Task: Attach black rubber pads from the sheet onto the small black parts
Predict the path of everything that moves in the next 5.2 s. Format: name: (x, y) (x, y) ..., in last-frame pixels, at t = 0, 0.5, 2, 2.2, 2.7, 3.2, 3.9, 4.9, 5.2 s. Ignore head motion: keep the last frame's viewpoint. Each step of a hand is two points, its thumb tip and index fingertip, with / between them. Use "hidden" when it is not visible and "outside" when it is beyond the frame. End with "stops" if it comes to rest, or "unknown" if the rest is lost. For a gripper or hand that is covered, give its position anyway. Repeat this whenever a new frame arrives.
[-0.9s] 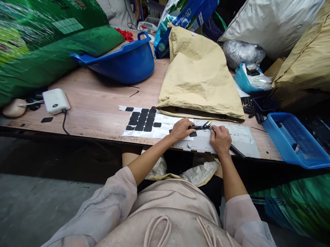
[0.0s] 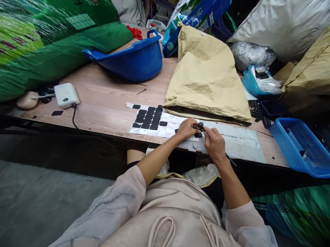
small hammer with black handle: (212, 139) (220, 136) (229, 140) (228, 139) (228, 139) (223, 137) (218, 141) (226, 138) (226, 138)
small black plastic part: hidden hidden hidden hidden (200, 127) (200, 128) (199, 128) (198, 167) hidden
left hand: (200, 131)/(199, 128) (200, 131)/(200, 128) (189, 120)/(187, 121) (185, 107)/(180, 108) (198, 128)/(197, 126) (199, 130)/(199, 128) (199, 131)/(199, 129) (197, 167)/(198, 164) (181, 166)/(183, 163)
right hand: (208, 132)/(204, 126) (215, 131)/(212, 125) (221, 131)/(220, 128) (221, 131)/(219, 127) (221, 132)/(219, 128) (217, 130)/(214, 125) (212, 132)/(208, 126) (219, 131)/(217, 126) (219, 131)/(217, 126)

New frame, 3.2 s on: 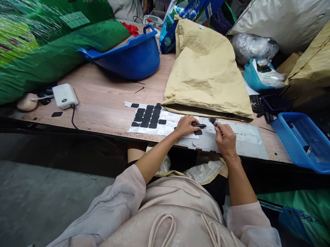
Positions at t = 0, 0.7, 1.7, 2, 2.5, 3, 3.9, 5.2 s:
small hammer with black handle: (223, 134) (218, 138) (227, 135) (226, 135) (226, 136) (226, 136) (227, 136) (230, 136)
small black plastic part: (199, 126) (198, 126) (198, 165) hidden hidden hidden hidden hidden
left hand: (199, 128)/(199, 126) (198, 128)/(198, 127) (197, 165)/(198, 162) (182, 164)/(183, 161) (200, 126)/(201, 125) (194, 101)/(192, 99) (198, 128)/(199, 125) (198, 128)/(199, 125)

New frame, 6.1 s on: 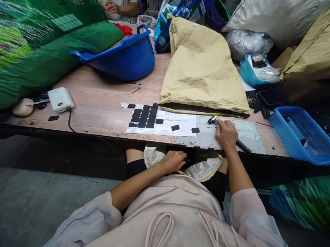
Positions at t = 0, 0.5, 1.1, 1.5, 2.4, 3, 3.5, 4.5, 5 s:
small hammer with black handle: (226, 132) (226, 133) (226, 133) (226, 133) (215, 129) (216, 132) (225, 132) stops
yellow paper sack: (202, 70) (202, 70) (202, 65) (202, 69) (202, 69) (202, 69) (202, 69) (202, 69) (203, 61)
left hand: (184, 164)/(185, 161) (193, 112)/(195, 110) (198, 106)/(196, 105) (192, 123)/(195, 120) (195, 124)/(196, 122) (195, 124)/(196, 122) (195, 125)/(195, 122) (191, 165)/(191, 165) (198, 96)/(200, 86)
right hand: (218, 125)/(216, 120) (218, 125)/(216, 121) (217, 126)/(215, 121) (218, 125)/(216, 121) (206, 122)/(202, 117) (208, 124)/(205, 119) (216, 124)/(214, 120) stops

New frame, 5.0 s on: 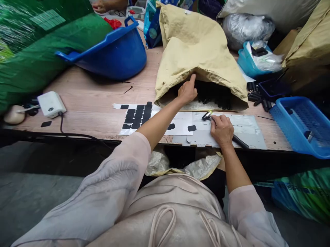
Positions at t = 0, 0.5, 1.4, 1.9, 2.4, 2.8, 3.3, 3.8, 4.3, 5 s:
small hammer with black handle: (222, 128) (222, 129) (223, 128) (208, 131) (215, 129) (223, 128) stops
yellow paper sack: (197, 53) (197, 57) (191, 62) (191, 62) (191, 62) (191, 62) (191, 62) (191, 62) (191, 62) (195, 57)
small black plastic part: hidden hidden (193, 120) (190, 119) (194, 120) (193, 120) (195, 127) hidden hidden hidden
left hand: (194, 92)/(196, 81) (198, 101)/(198, 98) (192, 123)/(192, 119) (193, 123)/(193, 120) (193, 123)/(193, 120) (193, 123)/(193, 120) (196, 130)/(195, 128) (177, 159)/(180, 155) (198, 129)/(198, 131) (217, 97)/(216, 97)
right hand: (213, 121)/(211, 117) (213, 122)/(211, 117) (215, 120)/(211, 114) (201, 122)/(197, 116) (207, 121)/(204, 116) (214, 120)/(211, 115) stops

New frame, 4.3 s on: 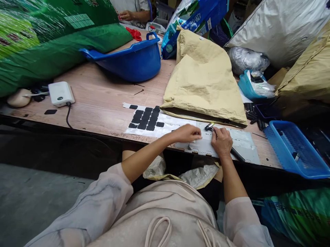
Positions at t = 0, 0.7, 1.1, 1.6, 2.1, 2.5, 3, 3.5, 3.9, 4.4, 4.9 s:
small hammer with black handle: (222, 140) (221, 140) (221, 140) (221, 140) (222, 140) (212, 138) (214, 139) (224, 140) stops
small black plastic part: hidden hidden hidden (194, 129) (196, 129) (196, 129) (196, 129) (196, 129) (197, 129) (188, 164) hidden
left hand: (200, 138)/(199, 139) (219, 111)/(218, 111) (215, 116)/(214, 114) (194, 133)/(194, 129) (196, 132)/(195, 129) (196, 132)/(197, 129) (196, 132)/(196, 129) (196, 132)/(196, 129) (197, 131)/(197, 129) (186, 167)/(188, 165) (179, 168)/(182, 165)
right hand: (214, 132)/(213, 128) (213, 133)/(212, 128) (213, 133)/(212, 128) (214, 133)/(212, 128) (215, 131)/(213, 126) (205, 130)/(202, 124) (207, 132)/(204, 126) (217, 130)/(214, 126) stops

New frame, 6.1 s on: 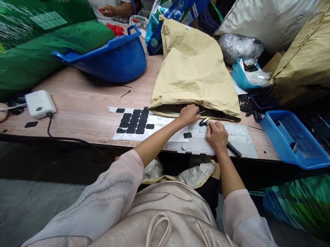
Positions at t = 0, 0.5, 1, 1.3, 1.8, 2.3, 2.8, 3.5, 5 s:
small hammer with black handle: (217, 135) (218, 134) (213, 133) (206, 133) (206, 135) (222, 133) stops
small black plastic part: (201, 113) (190, 124) (191, 125) (190, 125) (190, 125) (191, 125) (192, 131) hidden hidden
left hand: (198, 115)/(197, 114) (188, 128)/(188, 124) (188, 128)/(188, 125) (187, 127)/(189, 126) (187, 127)/(188, 125) (190, 128)/(187, 126) (191, 135)/(190, 132) (177, 172)/(179, 169) (182, 112)/(181, 112)
right hand: (209, 127)/(207, 123) (209, 126)/(208, 122) (206, 125)/(203, 119) (196, 127)/(193, 121) (199, 127)/(196, 123) (212, 125)/(210, 121) (211, 126)/(210, 122) stops

